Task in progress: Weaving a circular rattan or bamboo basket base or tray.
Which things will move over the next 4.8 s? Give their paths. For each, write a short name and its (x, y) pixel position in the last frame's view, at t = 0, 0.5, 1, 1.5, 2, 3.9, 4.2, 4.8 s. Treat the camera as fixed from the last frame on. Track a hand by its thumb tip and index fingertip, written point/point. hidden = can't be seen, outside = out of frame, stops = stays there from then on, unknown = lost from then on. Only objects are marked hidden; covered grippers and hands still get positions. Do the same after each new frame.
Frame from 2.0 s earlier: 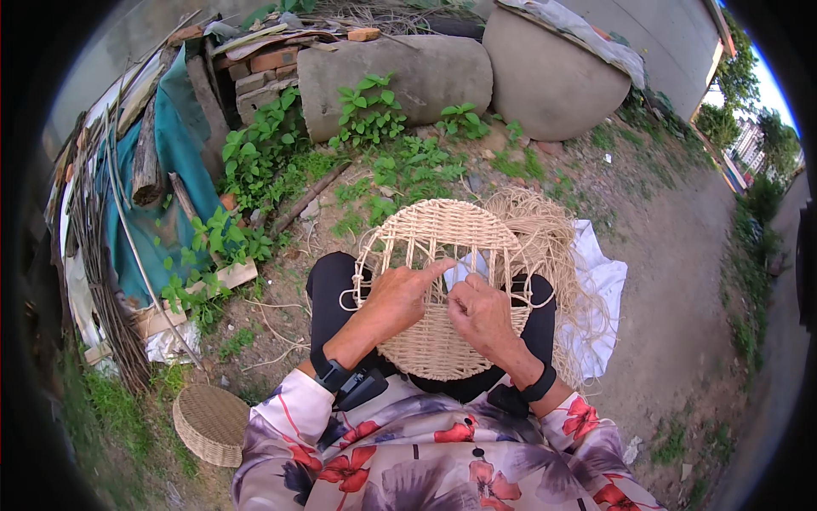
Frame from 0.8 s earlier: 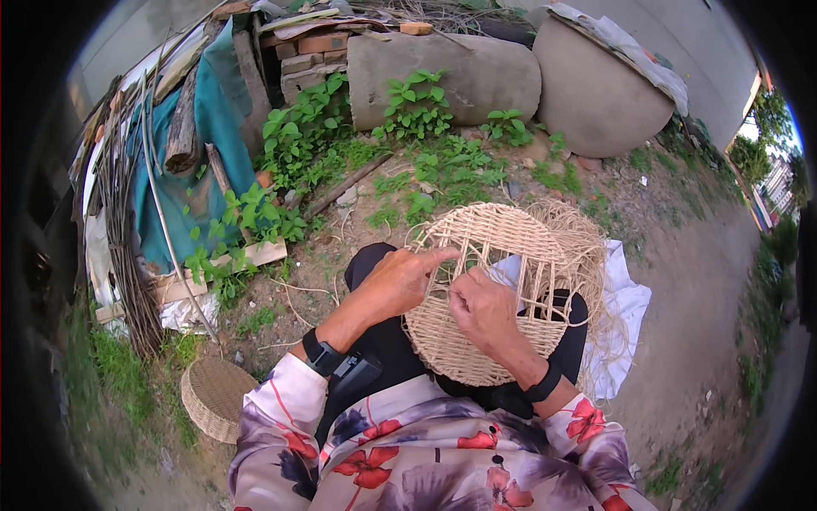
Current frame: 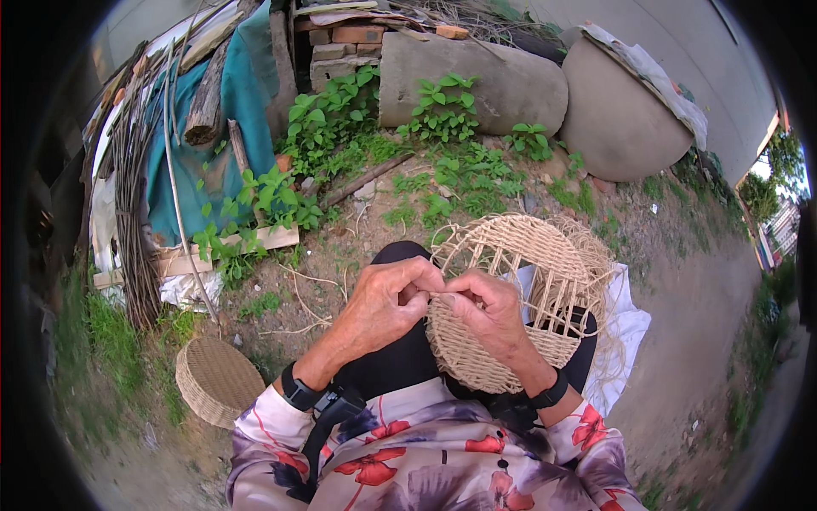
thin tan weaving strand: (440, 294) (457, 300) (440, 286) (450, 291) (443, 282) (471, 305) stops
left hand: (421, 294)/(433, 282) (403, 283)/(403, 265) (427, 288)/(429, 267) (435, 292)/(440, 268) (431, 285)/(437, 267) (454, 305)/(457, 295) (453, 307)/(454, 300) (458, 311)/(458, 305)
right hand: (447, 303)/(444, 291) (472, 313)/(473, 307) (455, 299)/(457, 297) (476, 305)/(476, 299) (453, 300)/(459, 297) (480, 316)/(487, 316) (477, 319)/(486, 317) (473, 306)/(477, 310)

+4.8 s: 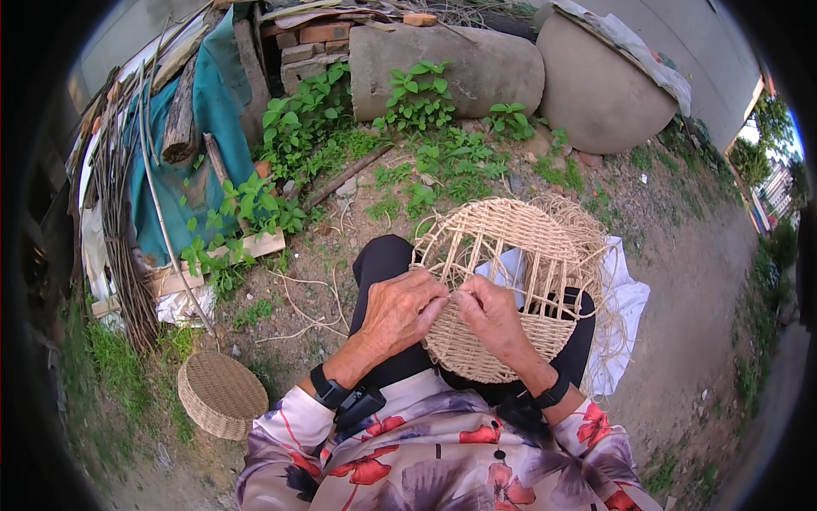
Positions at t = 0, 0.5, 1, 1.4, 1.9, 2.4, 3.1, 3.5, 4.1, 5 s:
thin tan weaving strand: (453, 294) (449, 301) (433, 287) (446, 286) stops
left hand: (441, 302)/(440, 297) (439, 300)/(438, 297) (423, 272)/(426, 274) (436, 287)/(434, 287) (438, 295)/(439, 288) (441, 293)/(439, 292) (438, 292)/(435, 293) (436, 294)/(434, 293) (437, 286)/(434, 287) (430, 295)/(428, 289)
right hand: (457, 296)/(461, 300) (452, 307)/(457, 303) (448, 295)/(449, 294) (455, 295)/(461, 295) (453, 298)/(459, 296) (460, 301)/(461, 291) (451, 298)/(451, 296) (449, 284)/(461, 292) (459, 283)/(458, 281) (463, 286)/(468, 286)

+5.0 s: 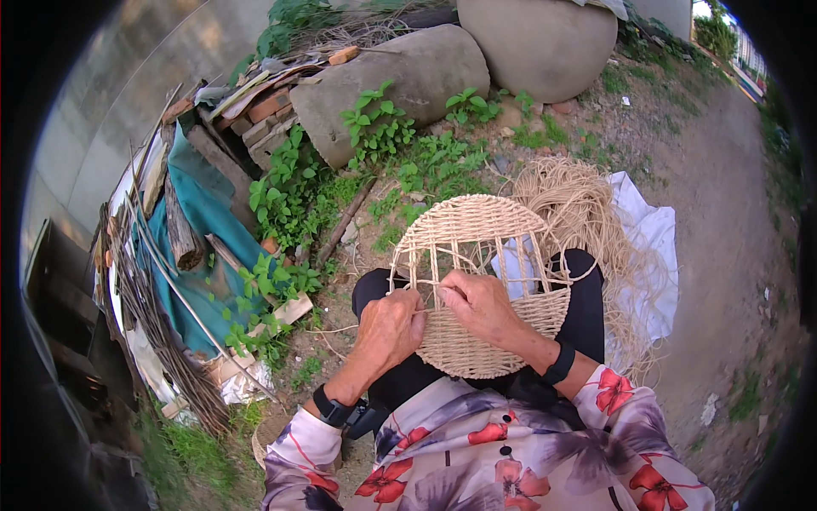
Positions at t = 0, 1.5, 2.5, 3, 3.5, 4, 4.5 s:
thin tan weaving strand: (430, 301) (427, 298) (441, 298) (448, 288) (437, 307) stops
left hand: (418, 312)/(415, 307) (423, 311)/(420, 307) (436, 304)/(430, 305) (440, 301)/(435, 298) (428, 311)/(424, 310) stops
right hand: (440, 295)/(448, 293) (438, 300)/(441, 298) (453, 301)/(452, 299) (459, 293)/(459, 292) (444, 308)/(445, 304) (441, 311)/(443, 307) (438, 313)/(443, 306)

